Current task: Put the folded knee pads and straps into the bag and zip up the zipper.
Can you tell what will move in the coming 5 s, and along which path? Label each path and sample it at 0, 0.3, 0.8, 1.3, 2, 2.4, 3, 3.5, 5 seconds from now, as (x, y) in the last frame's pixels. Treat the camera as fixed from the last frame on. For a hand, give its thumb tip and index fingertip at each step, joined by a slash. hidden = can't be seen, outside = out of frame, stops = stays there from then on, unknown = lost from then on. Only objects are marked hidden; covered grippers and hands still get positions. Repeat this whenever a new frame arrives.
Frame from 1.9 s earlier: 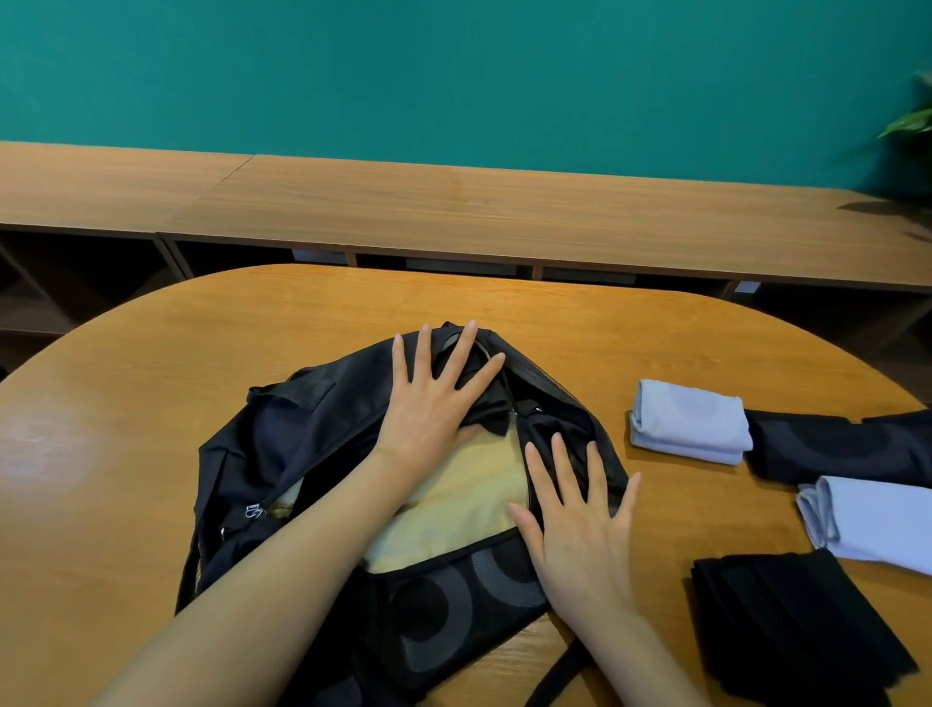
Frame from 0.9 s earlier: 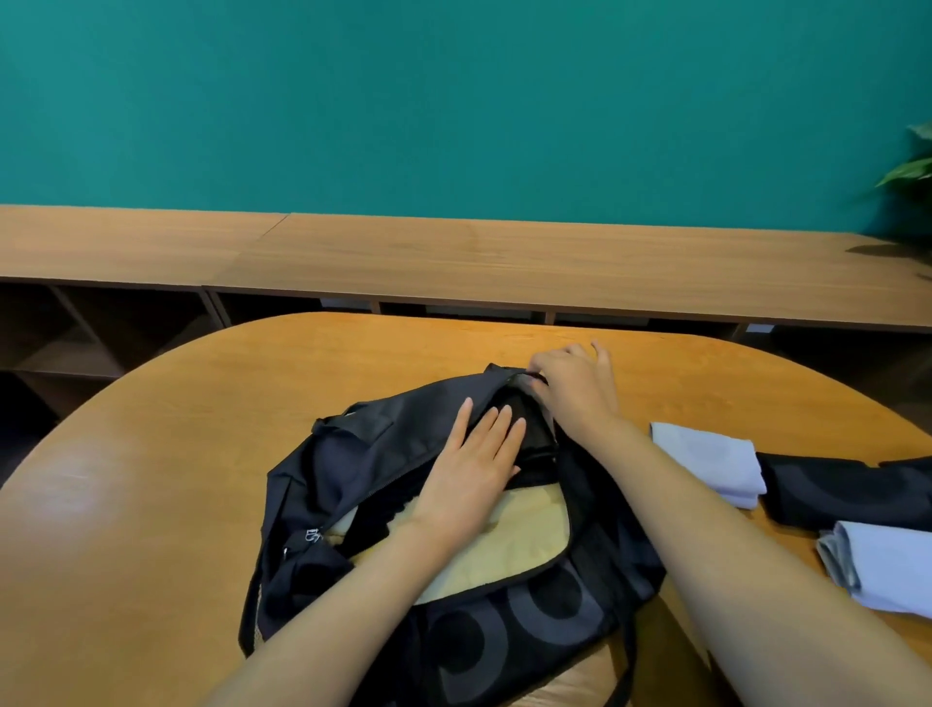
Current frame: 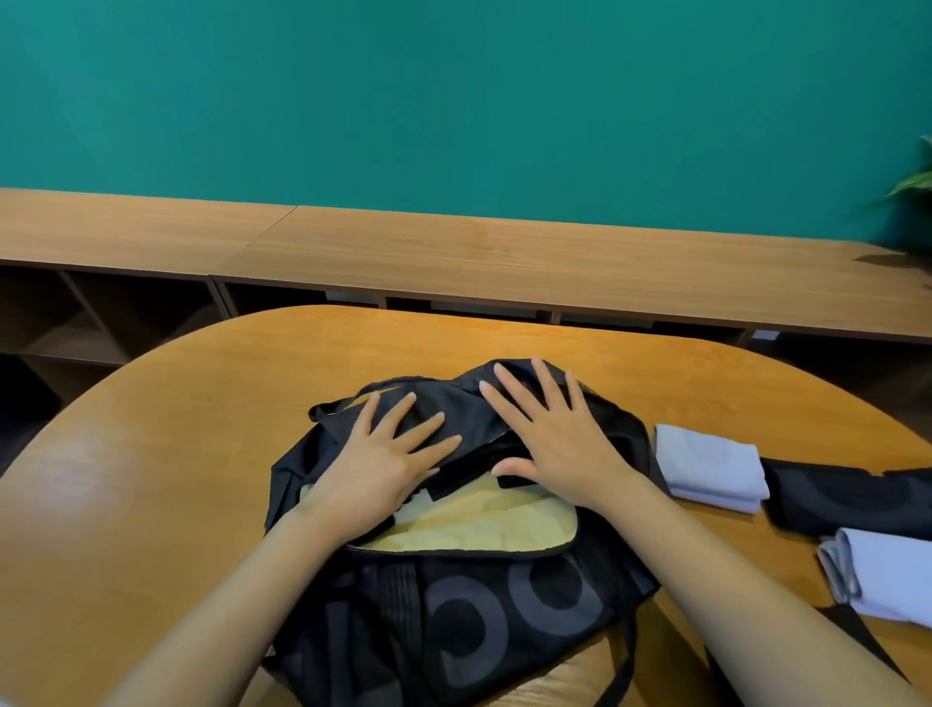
black duffel bag: (463, 525) (464, 529) (465, 530) (461, 529) (468, 518) (469, 528) (482, 526) (485, 535) (485, 535)
stack of folded black straps: (845, 634) (845, 634) (845, 634) (845, 634) (845, 634) (845, 634) (845, 634) (780, 651) (798, 690)
left hand: (426, 469)/(449, 433) (442, 475)/(439, 428) (427, 485)/(440, 408) (384, 517)/(385, 412) (446, 568)/(432, 511) outside/(426, 595) (460, 622)/(444, 550) (777, 667)/(772, 612) outside/(748, 604)
right hand: (489, 463)/(488, 384) (490, 449)/(481, 392) (501, 491)/(488, 408) (508, 469)/(494, 389) (486, 587)/(502, 522) (503, 641)/(533, 583) (625, 634)/(641, 559) outside/(738, 668) outside/(848, 660)

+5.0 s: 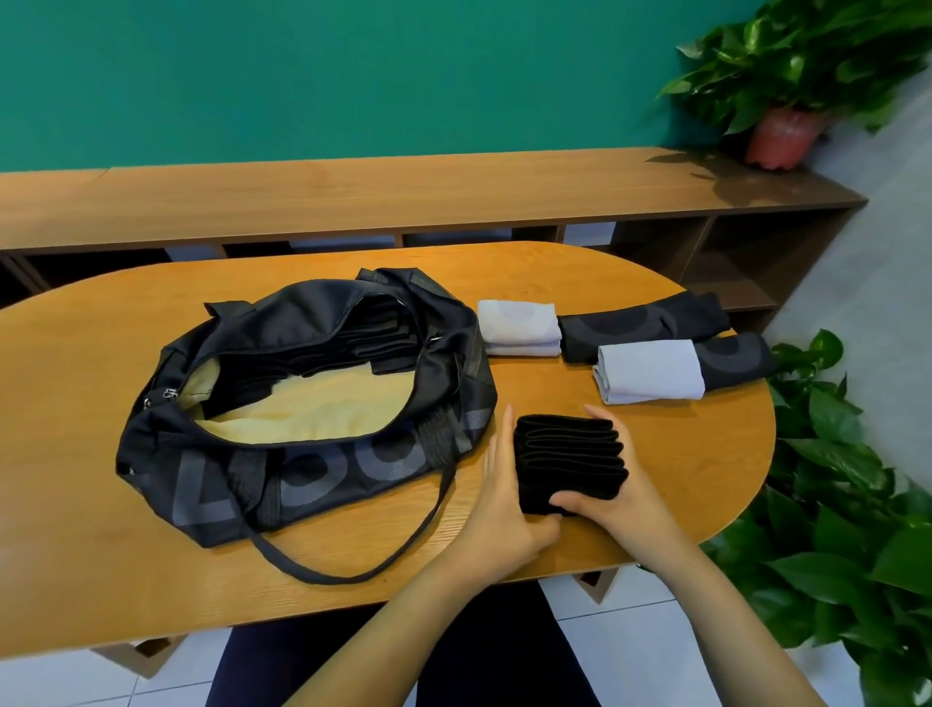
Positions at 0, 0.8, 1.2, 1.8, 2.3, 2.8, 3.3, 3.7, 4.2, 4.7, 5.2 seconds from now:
stack of folded black straps: (568, 461) (276, 393) (253, 387) (269, 390) (241, 394) hidden hidden hidden (240, 407) stops
folded light grey knee pad: (518, 328) (518, 328) (518, 328) (518, 328) (518, 328) (518, 328) (518, 328) (518, 328) (518, 328) (503, 344) (536, 383)
left hand: (567, 520)/(509, 399) (250, 462)/(261, 459) (220, 403)/(243, 384) (345, 408)/(332, 420) (333, 413)/(305, 427) (309, 387)/(296, 374) (282, 406)/(268, 327) (289, 401)/(270, 339) (454, 388)/(444, 352) (464, 418)/(459, 384) (485, 401)/(469, 355)
right hand: (546, 501)/(573, 416) (226, 399)/(288, 396) (284, 396)/(318, 354) (340, 444)/(361, 415) (345, 445)/(366, 414) (344, 444)/(364, 414) (351, 440)/(369, 408) (348, 441)/(362, 407) (505, 336)/(503, 320) (500, 337)/(514, 315) (521, 379)/(552, 343)

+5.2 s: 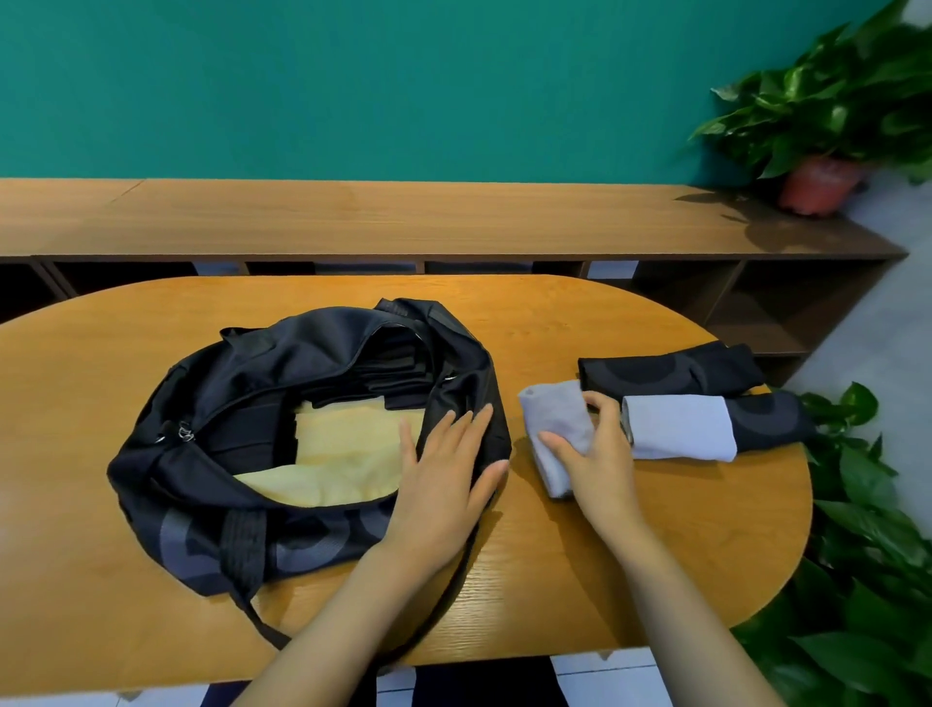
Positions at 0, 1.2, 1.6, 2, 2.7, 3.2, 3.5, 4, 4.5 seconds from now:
black duffel bag: (309, 442) (309, 442) (309, 442) (309, 442) (309, 442) (309, 442) (309, 442) (309, 442) (336, 428)
folded light grey knee pad: (556, 433) (499, 440) (424, 417) (317, 416) (339, 413) (350, 403) hidden hidden hidden
folded light grey knee pad: (680, 427) (633, 470) (488, 405) (368, 396) (309, 394) (317, 408) (299, 406) (304, 405) (326, 400)
left hand: (503, 456)/(488, 401) (491, 425)/(482, 396) (437, 403)/(433, 376) (300, 376)/(341, 381) (302, 397)/(301, 358) (360, 429)/(357, 427) (378, 418)/(362, 377) (378, 433)/(354, 379) (400, 426)/(380, 370)
right hand: (540, 428)/(576, 392) (601, 459)/(637, 427) (470, 385)/(473, 359) (330, 377)/(365, 339) (337, 371)/(366, 358) (385, 461)/(402, 452) (387, 464)/(406, 449) (420, 409)/(431, 376) (531, 397)/(517, 342)

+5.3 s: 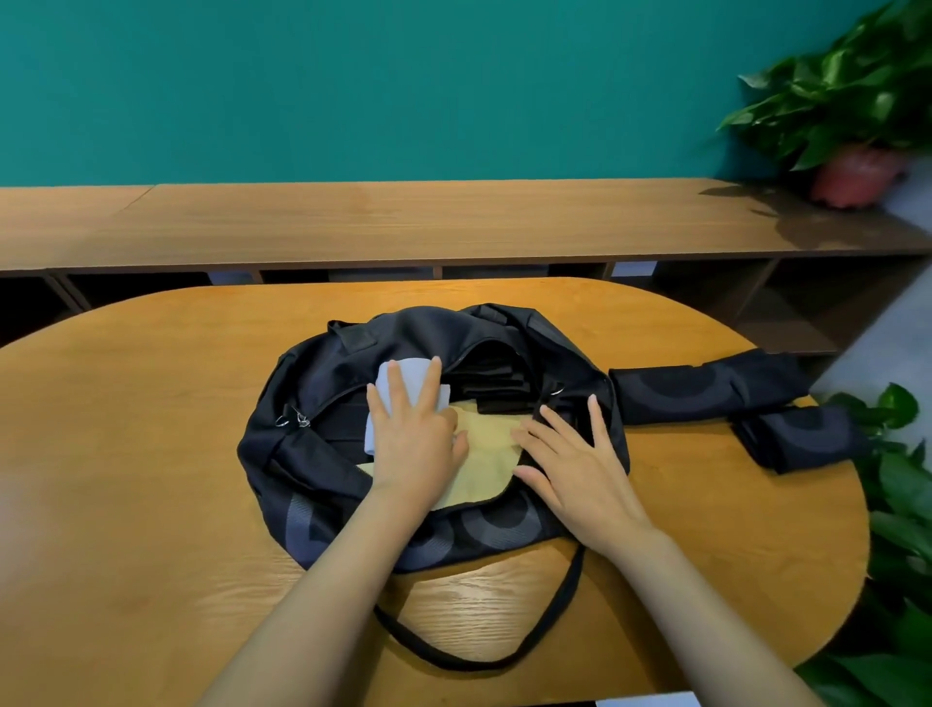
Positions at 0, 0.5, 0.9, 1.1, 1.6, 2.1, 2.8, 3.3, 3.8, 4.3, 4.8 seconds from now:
folded light grey knee pad: hidden hidden hidden hidden hidden hidden (422, 406) (422, 406) (422, 406) (422, 406) (429, 426)
folded black knee pad: (666, 394) (662, 396) (669, 429) (652, 424) (677, 428) (648, 406) (498, 408) (479, 413) stops
left hand: (456, 442)/(436, 444) (454, 433)/(441, 437) (455, 432)/(442, 438) (455, 433)/(444, 437) (455, 433)/(445, 436) (455, 434)/(445, 435) (459, 459)/(425, 368) (507, 440)/(497, 367) (511, 464)/(503, 392) (471, 457)/(475, 416) (460, 467)/(452, 395)
right hand: (517, 462)/(520, 437) (633, 404)/(639, 371) (671, 439)/(653, 431) (689, 418)/(682, 375) (681, 409)/(762, 368) (636, 398)/(690, 386) (484, 391)/(484, 325) (520, 407)/(517, 387) (518, 502)/(525, 460) (473, 517)/(505, 476) (444, 565)/(457, 482)

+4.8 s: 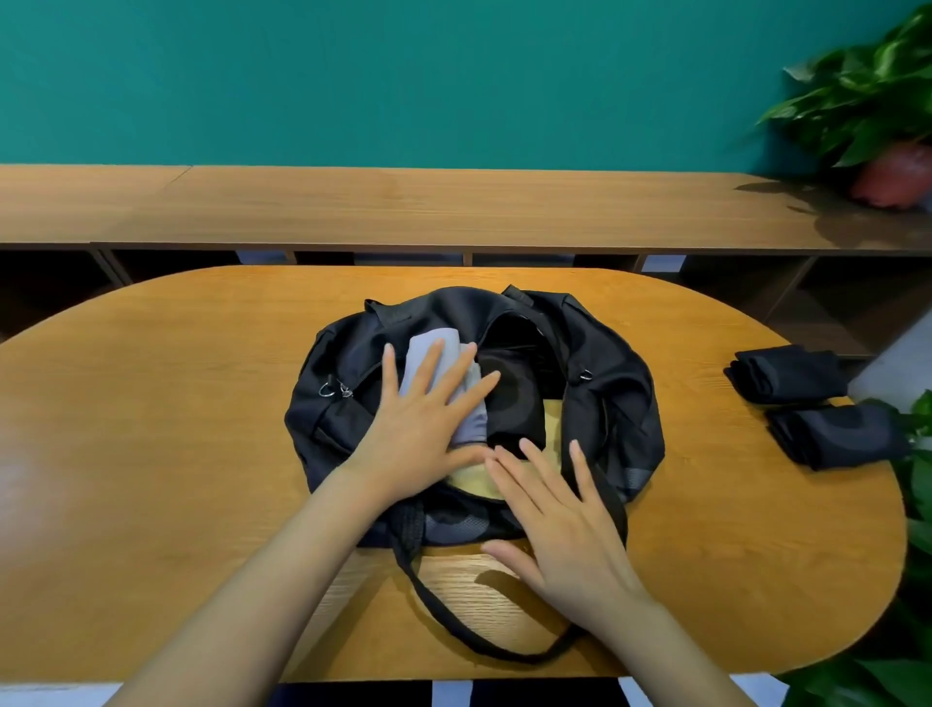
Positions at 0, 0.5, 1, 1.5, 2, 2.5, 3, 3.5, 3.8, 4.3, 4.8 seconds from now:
black duffel bag: (475, 418) (475, 422) (470, 417) (469, 417) (467, 419) (468, 420) (468, 420) (458, 420) (459, 417) (464, 418) (454, 416)
folded light grey knee pad: (434, 379) (433, 387) (434, 386) (427, 380) (416, 372) (443, 387) (427, 378) stops
left hand: (496, 446)/(487, 377) (446, 450)/(443, 397) (445, 432)/(445, 397) (547, 406)/(535, 367) (505, 387)/(469, 327) (534, 402)/(478, 346) (538, 417)/(509, 333) (566, 398)/(547, 307) (526, 384)/(542, 308) (535, 411)/(538, 324) (564, 389)/(550, 327)
right hand: (479, 539)/(491, 461) (438, 580)/(458, 520) (444, 528)/(453, 462) (550, 451)/(561, 429) (558, 454)/(563, 436) (556, 455)/(562, 434) (560, 457)/(571, 445) (574, 416)/(583, 419) (579, 422)/(588, 422) (562, 471)/(564, 446) (667, 444)/(658, 410)

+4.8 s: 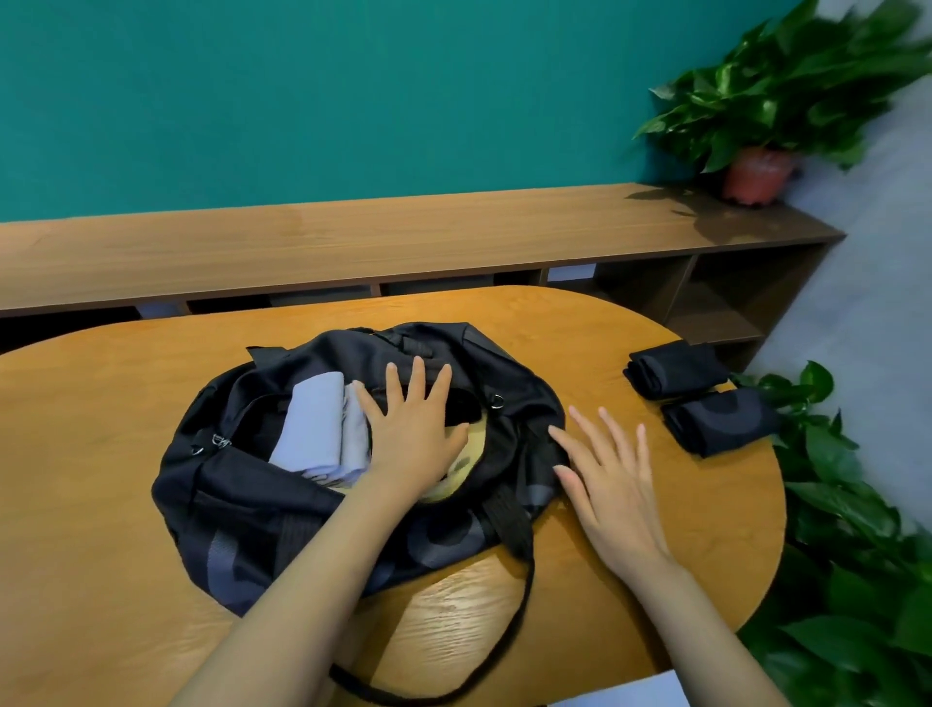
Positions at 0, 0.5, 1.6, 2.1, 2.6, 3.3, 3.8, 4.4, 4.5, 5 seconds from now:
folded black knee pad: (676, 369) (690, 366) (594, 459) stops
folded black knee pad: (721, 420) (729, 412) (662, 459) (455, 417) (456, 427) (454, 440) (459, 440) (457, 445) (457, 443) (464, 443)
left hand: (464, 415)/(445, 354) (671, 370)/(672, 343) (512, 446)/(505, 428) (465, 504)/(461, 540) (458, 386)/(446, 342) (471, 437)/(468, 387) (474, 434)/(472, 383) (469, 428)/(472, 379) (471, 425)/(471, 378) (461, 445)/(449, 405)
right hand: (561, 458)/(555, 423) (689, 416)/(717, 393) (654, 468)/(687, 472) (434, 431)/(468, 417) (452, 423)/(458, 423) (480, 486)/(506, 460) (492, 514)/(505, 488) (455, 533)/(477, 520) (470, 492)/(470, 475) (480, 354)/(513, 370)

